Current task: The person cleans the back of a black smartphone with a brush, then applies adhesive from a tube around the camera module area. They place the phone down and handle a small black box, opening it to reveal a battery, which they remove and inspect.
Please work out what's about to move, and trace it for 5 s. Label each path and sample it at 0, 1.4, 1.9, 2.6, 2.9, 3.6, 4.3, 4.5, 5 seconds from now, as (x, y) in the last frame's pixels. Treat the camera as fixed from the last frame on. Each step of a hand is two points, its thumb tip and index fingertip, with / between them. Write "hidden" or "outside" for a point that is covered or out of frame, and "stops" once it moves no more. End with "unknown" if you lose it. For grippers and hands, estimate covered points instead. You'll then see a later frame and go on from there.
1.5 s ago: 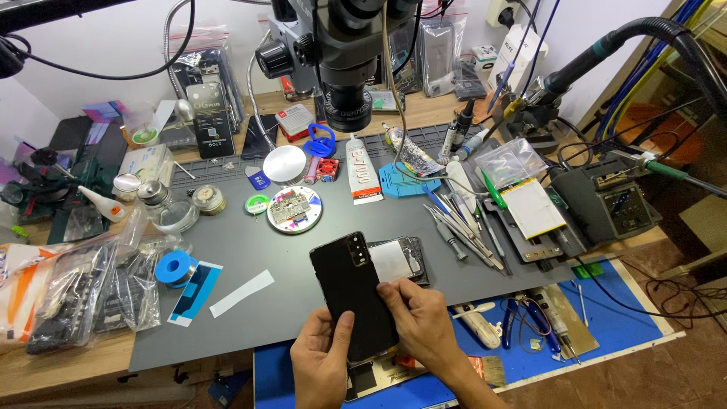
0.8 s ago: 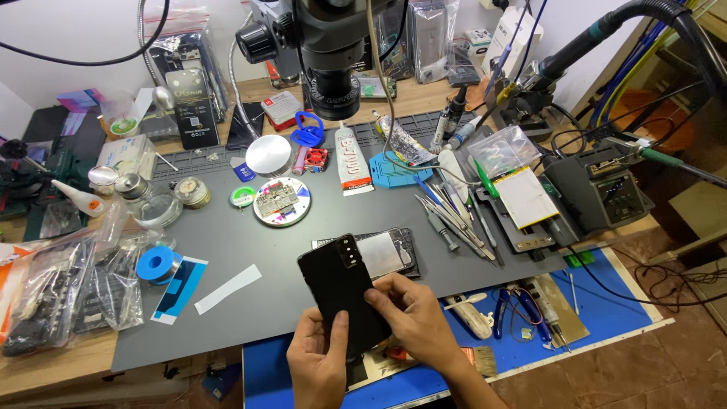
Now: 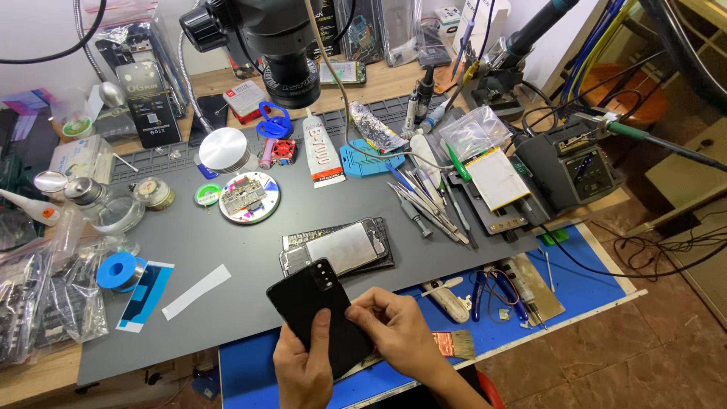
black phone back cover: (320, 316) (375, 304) (346, 299) (337, 296) (340, 296) (338, 300) (338, 302) (337, 302) (331, 303)
left hand: (323, 314)/(325, 310) (380, 307)/(377, 302) (352, 295)/(348, 279) (345, 296)/(345, 280) (349, 300)/(341, 280) (347, 303)/(339, 286) (343, 300)/(343, 275) (344, 299)/(347, 284) (337, 298)/(336, 276)
right hand: (349, 310)/(352, 321) (400, 298)/(400, 302) (411, 281)/(411, 302) (375, 301)/(373, 302) (374, 297)/(371, 288) (403, 274)/(402, 285) (385, 270)/(392, 284) (357, 298)/(367, 295) (366, 286)/(367, 286)

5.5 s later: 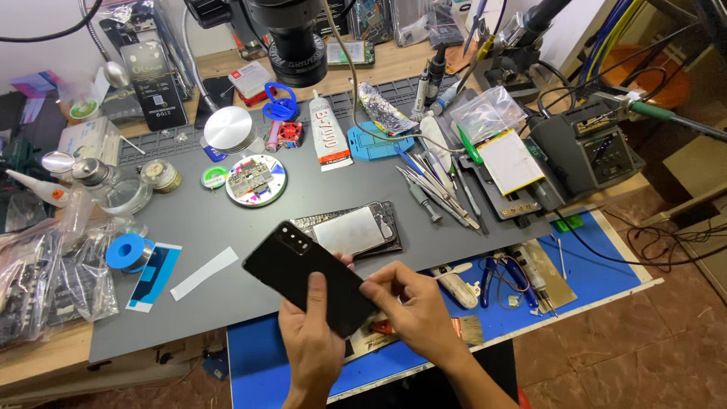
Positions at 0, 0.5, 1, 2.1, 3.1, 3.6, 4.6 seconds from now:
black phone back cover: (310, 278) (306, 294) (313, 306) (308, 314) (310, 300) (309, 304) (301, 306)
left hand: (317, 274)/(331, 256) (344, 293)/(344, 259) (349, 303)/(340, 272) (347, 306)/(346, 277) (346, 306)/(351, 281) (345, 312)/(348, 296) (339, 315)/(339, 308)
right hand: (366, 287)/(368, 292) (377, 270)/(373, 288) (383, 267)/(386, 293) (378, 290)/(375, 287) (405, 265)/(419, 287) (376, 280)/(371, 294) (354, 298)/(360, 304)

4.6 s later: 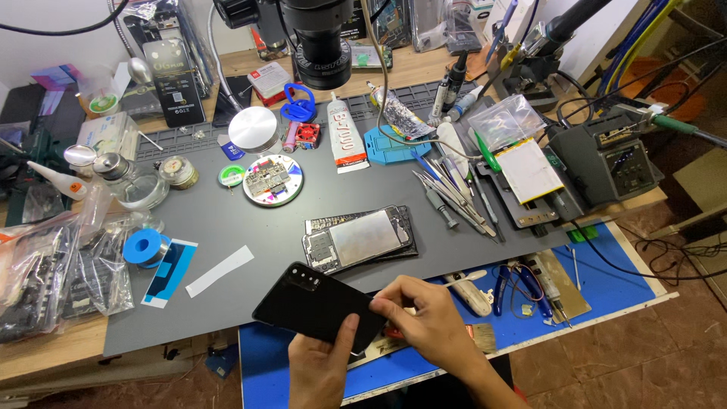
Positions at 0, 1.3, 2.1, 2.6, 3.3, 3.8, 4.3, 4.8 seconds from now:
black phone back cover: (319, 308) (308, 298) (289, 319) (324, 348) (290, 348) (252, 338) (253, 341) (285, 343)
wooden paintbrush with red tip: (470, 336) (470, 336) (428, 347) (394, 388) outside (351, 388) outside (356, 289)
left hand: (355, 319)/(356, 311) (313, 317)/(309, 310) (252, 314)/(323, 311) (290, 356)/(364, 337) (253, 359)/(308, 306) (209, 346)/(275, 297) (211, 339)/(278, 296) (236, 335)/(318, 299)
right hand: (373, 302)/(379, 309) (346, 334)/(351, 335) (431, 350)/(434, 331) (391, 377)/(397, 353) (370, 387)/(362, 374) (345, 378)/(342, 374) (312, 402)/outside (335, 266)/(322, 245)

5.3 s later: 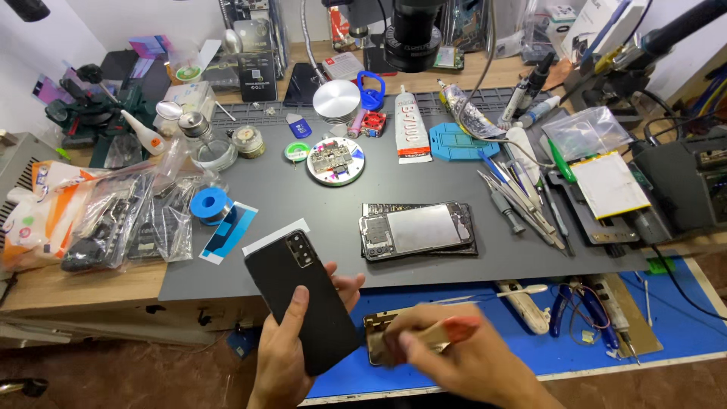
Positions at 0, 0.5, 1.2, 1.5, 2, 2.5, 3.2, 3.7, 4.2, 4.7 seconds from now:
black phone back cover: (302, 302) (314, 301) (315, 320) (298, 338) (307, 324) (345, 299) (317, 297) (314, 293) (341, 303) (341, 299)
wooden paintbrush with red tip: (425, 337) (422, 345) (468, 330) stops
left hand: (302, 287)/(334, 267) (338, 302)/(347, 265) (301, 301)/(326, 309) (301, 307)/(336, 312) (318, 301)/(339, 293) (312, 293)/(321, 322) (318, 305)/(338, 279) (316, 305)/(331, 279) (349, 319)/(362, 290) (347, 312)/(359, 289)
right hand: (405, 342)/(387, 345) (399, 350)/(384, 344) (402, 364)/(419, 377) (383, 331)/(378, 333) (402, 345)/(388, 366) (381, 333)/(371, 324) (385, 320)/(382, 333) (417, 299)/(408, 311) (382, 313)/(381, 313) (406, 310)/(407, 322)

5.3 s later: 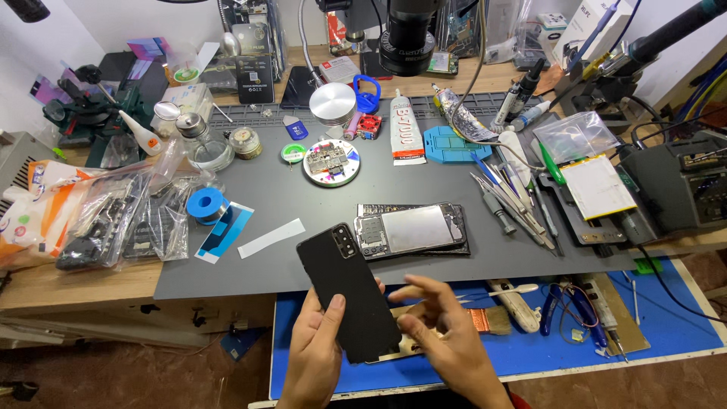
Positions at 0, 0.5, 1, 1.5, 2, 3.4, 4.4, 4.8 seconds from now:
black phone back cover: (349, 293) (354, 315) (247, 285) (286, 286) (294, 302) (266, 314) (335, 326) (343, 328)
white B-7000 glue tube: (406, 131) (406, 131) (406, 131) (397, 124) (388, 243) (377, 344) (378, 372) (372, 384)
left hand: (340, 296)/(355, 270) (290, 281)/(319, 313) (231, 282)/(229, 264) (282, 279)/(287, 263) (284, 292)/(304, 248) (255, 294)/(265, 300) (319, 280)/(375, 320) (327, 280)/(383, 333)
right hand: (402, 318)/(404, 278) (396, 328)/(384, 317) (404, 311)/(402, 314) (381, 143)/(423, 121) (409, 262)/(413, 233) (387, 359)/(387, 336) (401, 374)/(408, 344) (389, 379)/(398, 357)

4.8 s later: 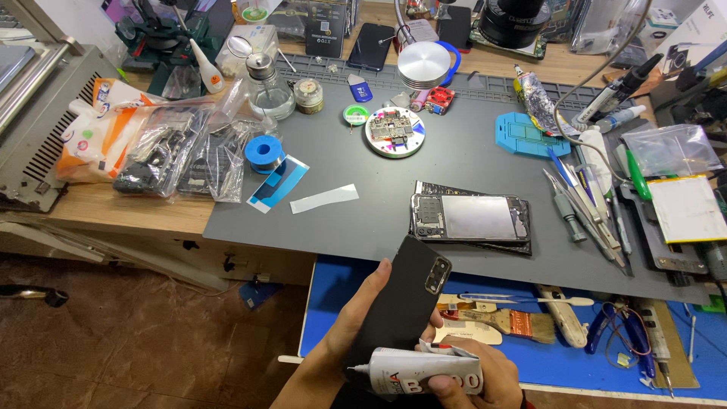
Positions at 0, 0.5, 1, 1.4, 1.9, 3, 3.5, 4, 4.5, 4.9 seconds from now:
black phone back cover: (398, 309) (397, 310) (401, 311) (401, 313) (402, 315) (404, 314) (406, 318) (402, 327) stops
white B-7000 glue tube: (421, 371) (417, 377) (417, 368) (421, 361) (426, 356) (442, 339) (451, 334) (458, 326) (468, 317) (475, 309)
left hand: (387, 257)/(439, 323) (387, 256)/(443, 295) (385, 255)/(443, 322) (386, 255)/(441, 317) (388, 258)/(443, 324) (402, 262)/(461, 284) (401, 265)/(453, 309) (399, 264)/(462, 321) (396, 269)/(461, 316) (396, 269)/(452, 347)
right hand: (433, 369)/(439, 348) (427, 372)/(432, 362) (428, 362)/(432, 346) (432, 356)/(438, 337) (438, 351)/(441, 329) (456, 336)/(459, 329) (467, 332)/(466, 330) (475, 324)/(474, 322) (485, 316)/(484, 318) (494, 305)/(489, 309)

